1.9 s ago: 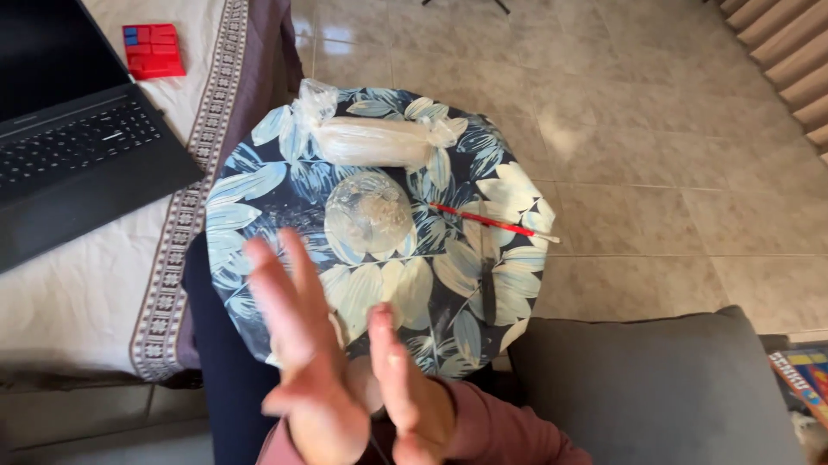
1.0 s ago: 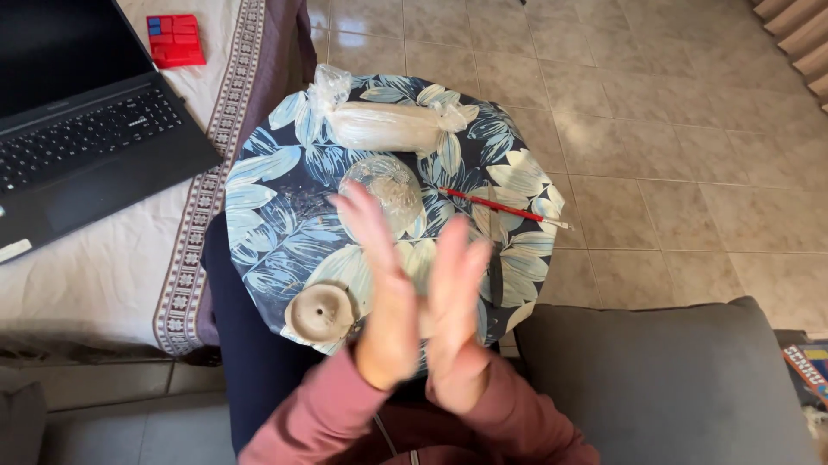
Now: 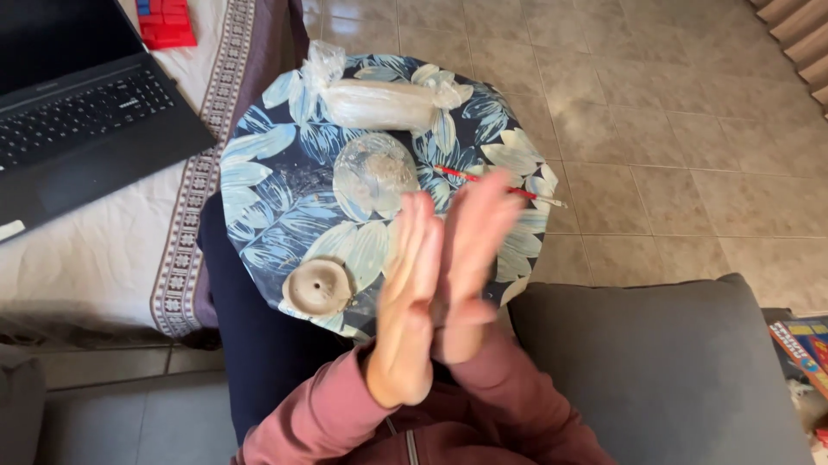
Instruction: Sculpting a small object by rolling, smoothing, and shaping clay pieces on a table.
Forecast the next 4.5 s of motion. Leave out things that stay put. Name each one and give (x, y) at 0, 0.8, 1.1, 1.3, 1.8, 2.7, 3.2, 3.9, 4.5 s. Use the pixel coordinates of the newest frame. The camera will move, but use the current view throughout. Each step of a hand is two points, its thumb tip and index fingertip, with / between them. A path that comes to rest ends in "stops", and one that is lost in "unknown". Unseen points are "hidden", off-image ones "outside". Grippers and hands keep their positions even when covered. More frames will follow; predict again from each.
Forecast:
beige clay ball: (454, 310) (449, 312) (392, 313) (404, 319) (431, 333) (421, 302) (418, 295) (412, 294) (411, 291)
left hand: (411, 302)/(422, 208) (447, 306)/(438, 245) (380, 279)/(326, 199) (440, 329)/(419, 240) (407, 302)/(439, 232) (411, 303)/(405, 228) (409, 300)/(407, 228) (406, 301)/(399, 228) (406, 313)/(398, 235)
right hand: (496, 315)/(509, 199) (510, 322)/(521, 203) (468, 348)/(446, 244) (519, 298)/(516, 184) (553, 337)/(494, 354) (534, 348)/(460, 321) (516, 361)/(445, 312) (493, 373)/(436, 303) (459, 361)/(423, 281)

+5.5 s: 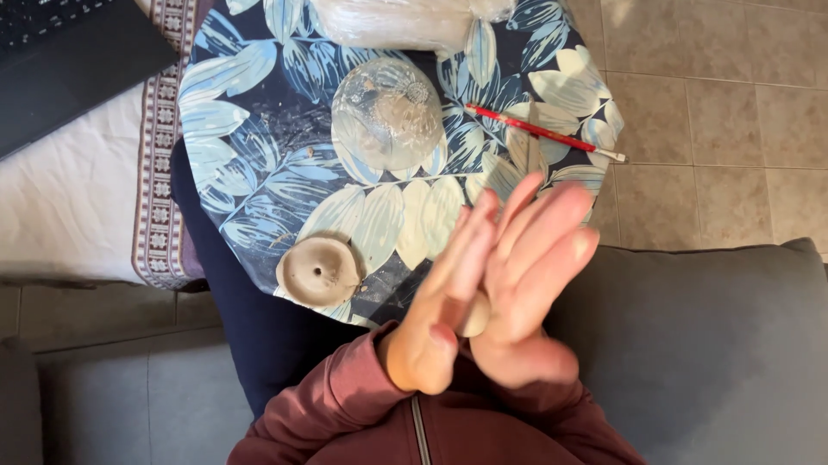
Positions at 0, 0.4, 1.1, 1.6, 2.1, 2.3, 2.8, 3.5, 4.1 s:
beige clay ball: (475, 314) (473, 308) (470, 295) (446, 275) (432, 271) (427, 248) (407, 246) (401, 241) (378, 235)
red pencil: (543, 133) (543, 133) (543, 133) (543, 133) (543, 133) (543, 133) (530, 130) (474, 232) (484, 227)
left hand: (452, 325)/(491, 228) (440, 297)/(444, 207) (445, 264)/(447, 171) (370, 232)/(365, 132) (389, 245)/(437, 176) (397, 206)/(443, 183) (381, 199)/(418, 210) (448, 244)/(444, 237) (418, 233)/(412, 223)
right hand: (528, 236)/(515, 206) (472, 371)/(467, 289) (544, 238)/(549, 212) (528, 318)/(510, 201) (519, 278)/(503, 183) (508, 236)/(461, 128) (549, 147)/(547, 135) (511, 241)/(500, 227) (522, 236)/(512, 227)

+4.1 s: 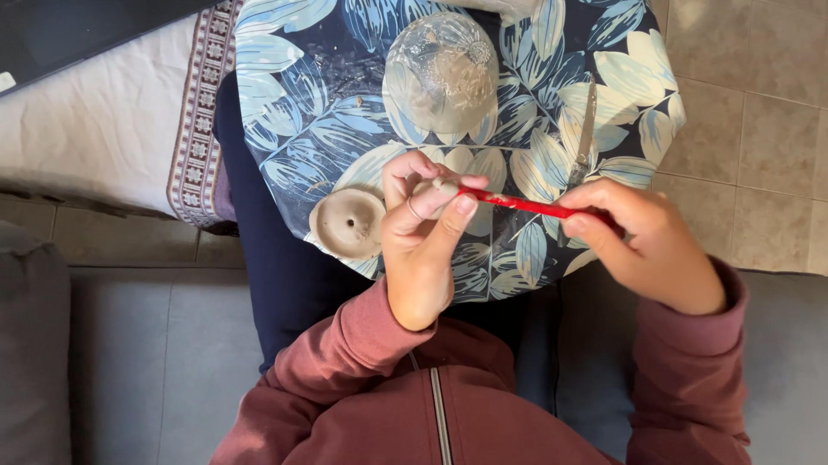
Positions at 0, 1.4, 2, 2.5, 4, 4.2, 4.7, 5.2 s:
beige clay ball: (428, 200) (451, 202) (457, 204) (468, 209) (410, 218) (406, 216) (425, 211) (460, 226)
red pencil: (537, 208) (612, 208) (600, 201) (583, 211) (606, 122) (591, 103) stops
left hand: (470, 204)/(467, 193) (476, 213)/(489, 173) (455, 198)/(471, 164) (470, 202)/(495, 179) (396, 166)/(414, 200) (405, 168)/(416, 188) (406, 174)/(436, 133) (454, 190)/(484, 165)
right hand: (573, 223)/(564, 213) (660, 230)/(645, 213) (645, 223)/(636, 208) (626, 230)/(615, 213) (625, 144)/(626, 128) (610, 136)/(616, 114) (490, 194)/(497, 195) (464, 243)/(467, 233)

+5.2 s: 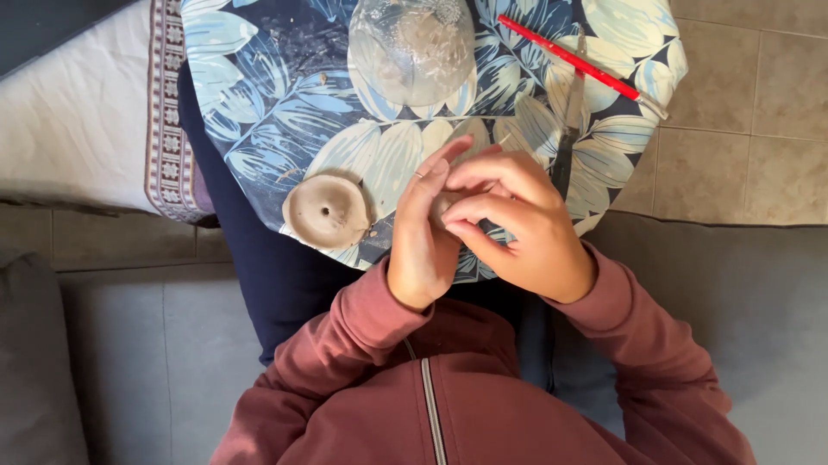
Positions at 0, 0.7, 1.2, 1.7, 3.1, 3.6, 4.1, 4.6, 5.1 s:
beige clay ball: (445, 209) (450, 250) (456, 293) (458, 312) (448, 281) (500, 264) (460, 276) (420, 289) (483, 265)
left hand: (437, 170)/(469, 140) (438, 190)/(453, 220) (403, 252)/(449, 118) (411, 249)/(491, 142) (432, 206)/(433, 50) (483, 248)/(518, 131) (463, 302)/(482, 177) (430, 283)/(414, 204) (504, 287)/(514, 192)
right hand: (449, 227)/(451, 217) (502, 258)/(508, 151) (492, 339)/(511, 248) (521, 371)/(554, 298) (551, 333)/(579, 173) (578, 275)/(620, 114) (545, 283)/(578, 138) (462, 281)/(456, 187) (687, 279)/(728, 132)

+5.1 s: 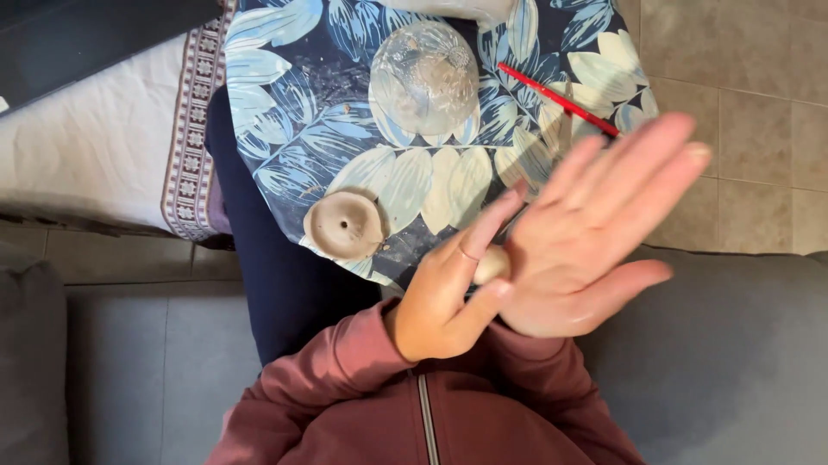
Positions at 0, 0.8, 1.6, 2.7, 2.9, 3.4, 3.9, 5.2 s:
beige clay ball: (490, 265) (466, 233) (470, 243) (464, 252) (469, 249) (500, 235) (509, 227) (460, 270)
small rough clay lump: hidden hidden hidden hidden hidden (317, 160) (330, 159) (315, 138)
left hand: (510, 281)/(516, 201) (474, 247)/(474, 213) (471, 253)/(477, 228) (457, 266)/(458, 232) (446, 262)/(444, 225) (331, 177)/(318, 137) (343, 181)/(332, 132) (422, 319)/(409, 204)
right hand: (663, 269)/(686, 154) (459, 263)/(463, 206) (465, 267)/(478, 230) (488, 262)/(492, 241) (487, 259)/(488, 233) (509, 258)/(511, 220) (513, 239)/(518, 212) (531, 298)/(537, 165)

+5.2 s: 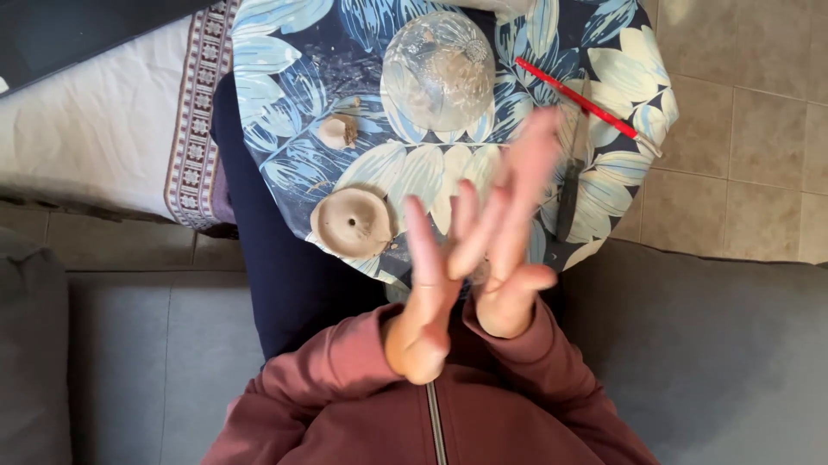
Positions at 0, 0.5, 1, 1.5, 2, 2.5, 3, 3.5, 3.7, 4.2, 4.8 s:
beige clay ball: (477, 273) (508, 276) hidden hidden hidden hidden hidden hidden (465, 257) (423, 229) (477, 221)
left hand: (438, 323)/(426, 203) (497, 281)/(503, 178) (395, 235)/(389, 125) (465, 380)/(495, 277) (404, 276)/(405, 129) (464, 269)/(493, 158) (494, 305)/(517, 198) (568, 264)/(554, 153) (423, 196)/(476, 115) (358, 160)/(406, 93) (222, 258)/(231, 174)
right hand: (549, 304)/(560, 166) (648, 308)/(701, 193) (452, 345)/(452, 229) (505, 383)/(527, 259) (491, 369)/(526, 260) (585, 327)/(618, 206) (637, 270)/(653, 150) (606, 273)/(587, 165) (612, 214)/(617, 103) (426, 243)/(429, 206) (464, 247)/(474, 201)

